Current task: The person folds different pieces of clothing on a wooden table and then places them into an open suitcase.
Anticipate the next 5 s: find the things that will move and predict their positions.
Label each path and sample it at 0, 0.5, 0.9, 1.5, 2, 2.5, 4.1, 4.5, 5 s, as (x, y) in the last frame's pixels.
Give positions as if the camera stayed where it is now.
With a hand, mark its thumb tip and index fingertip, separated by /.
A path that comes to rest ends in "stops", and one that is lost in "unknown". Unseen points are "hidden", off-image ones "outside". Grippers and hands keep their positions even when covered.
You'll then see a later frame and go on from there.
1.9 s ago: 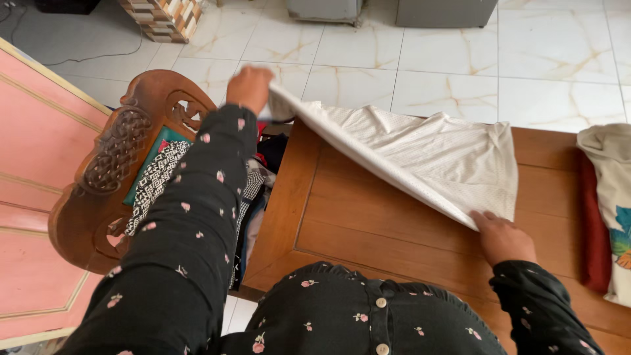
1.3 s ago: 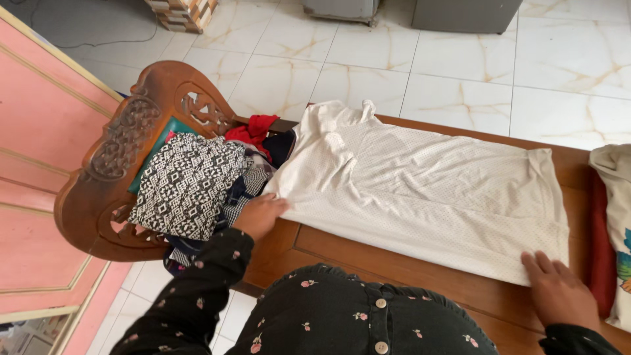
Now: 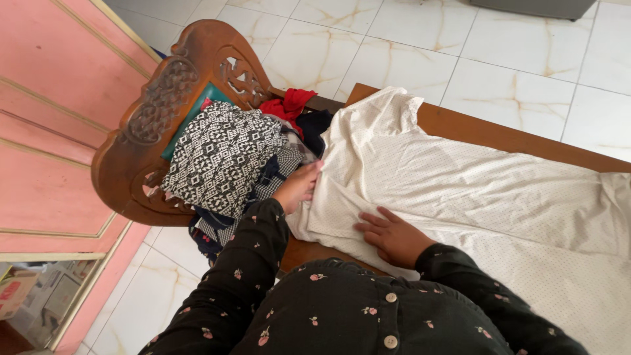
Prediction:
white dotted shirt with navy trim: (478, 212) (479, 223) (474, 217) (477, 218) (478, 244) (459, 242) (471, 226) (443, 224) (442, 227)
left hand: (309, 162)/(322, 162) (378, 161)/(377, 141) (364, 137)/(349, 112) (372, 96)/(369, 97) (340, 177)/(338, 176) (365, 171)/(350, 147) (382, 164)/(397, 166) (378, 198)/(373, 163) (411, 191)/(409, 162)
right hand: (379, 248)/(366, 239) (522, 195)/(534, 174) (627, 193)/outside outside outside outside (553, 227)/(555, 201) (464, 219)/(476, 198) (490, 240)/(524, 228)

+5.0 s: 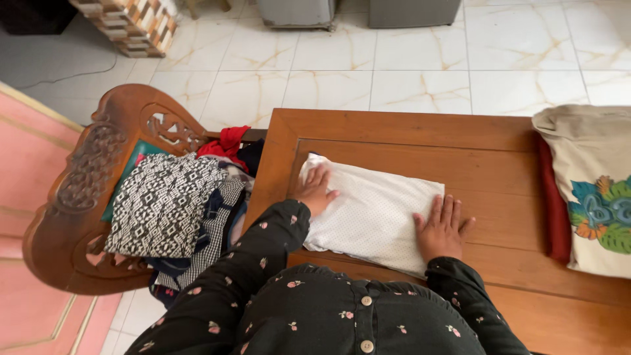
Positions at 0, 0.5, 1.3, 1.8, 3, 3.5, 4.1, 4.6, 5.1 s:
white dotted shirt with navy trim: (375, 214) (373, 226) outside outside hidden hidden hidden (575, 195) (575, 195)
black-and-white patterned top: (166, 204) (166, 204) (166, 204) (166, 204) (151, 204) (287, 220) (314, 187) (389, 187) (410, 182)
left hand: (341, 190)/(332, 166) (339, 193)/(345, 173) (526, 137)/(540, 129) (544, 152)/(550, 137) (149, 248)/(145, 232) (241, 214)/(224, 198) (274, 220)/(297, 223) (360, 193)/(357, 169) (373, 259)/(376, 217)
right hand: (416, 213)/(438, 194) (427, 230)/(432, 230) (627, 240)/(626, 220) (604, 255)/(602, 261) (269, 236)/(273, 228) (295, 201)/(289, 189) (433, 133)/(435, 124) (411, 251)/(423, 227) (410, 218)/(401, 215)

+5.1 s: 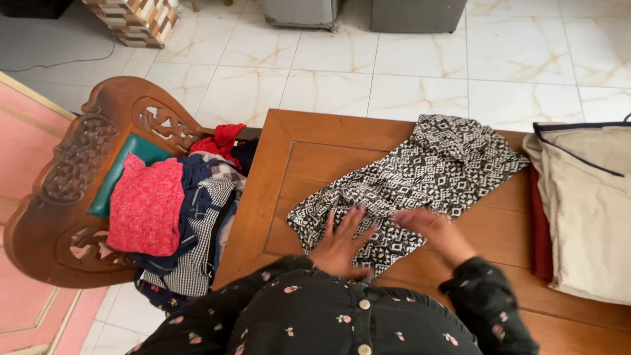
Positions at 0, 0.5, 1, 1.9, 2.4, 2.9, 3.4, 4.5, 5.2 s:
black-and-white patterned top: (409, 189) (371, 223) (384, 242) (364, 194) (363, 190) (366, 215) (367, 229) stops
left hand: (369, 265)/(373, 223) (282, 224)/(289, 207) (288, 218)/(276, 190) (297, 174)/(291, 157) (299, 205)/(288, 190) (258, 277)/(266, 269) (281, 209)/(282, 194) (274, 222)/(274, 207) (276, 247)/(282, 238)
right hand: (408, 226)/(398, 222) (398, 232)/(408, 229) (522, 232)/(511, 236) (468, 202)/(470, 198) (425, 246)/(437, 224) (486, 342)/(483, 321) (476, 263)/(479, 236) (462, 275)/(445, 252) (474, 293)/(453, 266)

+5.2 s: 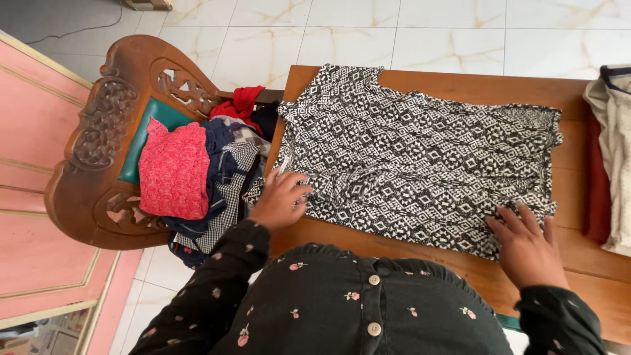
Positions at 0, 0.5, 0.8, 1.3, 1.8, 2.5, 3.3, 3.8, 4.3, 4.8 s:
black-and-white patterned top: (414, 168) (415, 161) (408, 161) (410, 163) (403, 159) (394, 158) (414, 177) (379, 157) (389, 159) (419, 185)
left hand: (304, 202)/(310, 193) (328, 152)/(325, 138) (331, 186)/(333, 162) (329, 190)/(324, 170) (313, 117)/(297, 100) (305, 72)/(301, 78) (350, 151)/(339, 132) (338, 168)/(335, 160) (338, 198)/(333, 189) (364, 195)/(353, 175)
right hand: (510, 241)/(488, 216) (489, 226)/(501, 199) (513, 209)/(512, 195) (472, 191)/(497, 168) (481, 136)/(496, 113) (501, 121)/(501, 116) (366, 178)/(356, 161) (351, 108)/(349, 111) (497, 107)/(485, 93) (560, 192)/(549, 180)

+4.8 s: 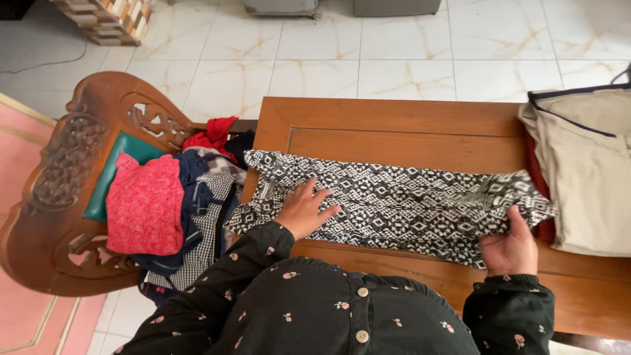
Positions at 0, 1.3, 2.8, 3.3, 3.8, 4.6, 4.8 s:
black-and-white patterned top: (389, 207) (385, 207) (347, 216) (331, 204) (313, 200) outside (598, 163)
left hand: (338, 220)/(327, 200) (376, 219)/(365, 185) (309, 189)/(296, 171) (320, 197)/(312, 171) (283, 195)/(248, 179) (575, 98)/(547, 73) (550, 117)/(520, 84)
right hand: (513, 208)/(503, 198) (473, 218)/(487, 217) (363, 221)/(373, 190) (353, 225)/(368, 197) (343, 226)/(372, 195) outside (610, 203)/outside

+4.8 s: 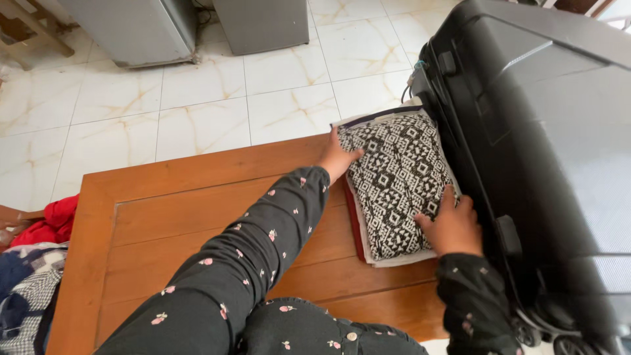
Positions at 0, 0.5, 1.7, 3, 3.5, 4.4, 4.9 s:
black-and-white patterned top: (396, 184) (384, 178) stops
pink lace garment: outside outside outside (216, 237) (130, 197) (195, 217) (144, 242)
left hand: (363, 147)/(338, 121) (315, 188)/(308, 168) outside/(3, 302) (201, 243)/(204, 228) outside (208, 221)/(206, 214) (186, 232)/(176, 231)
right hand: (415, 216)/(448, 181) (378, 208)/(395, 179) (89, 287)/(97, 264) (297, 214)/(296, 206) (291, 156)/(285, 123) (234, 228)/(247, 206) (210, 204)/(208, 198)

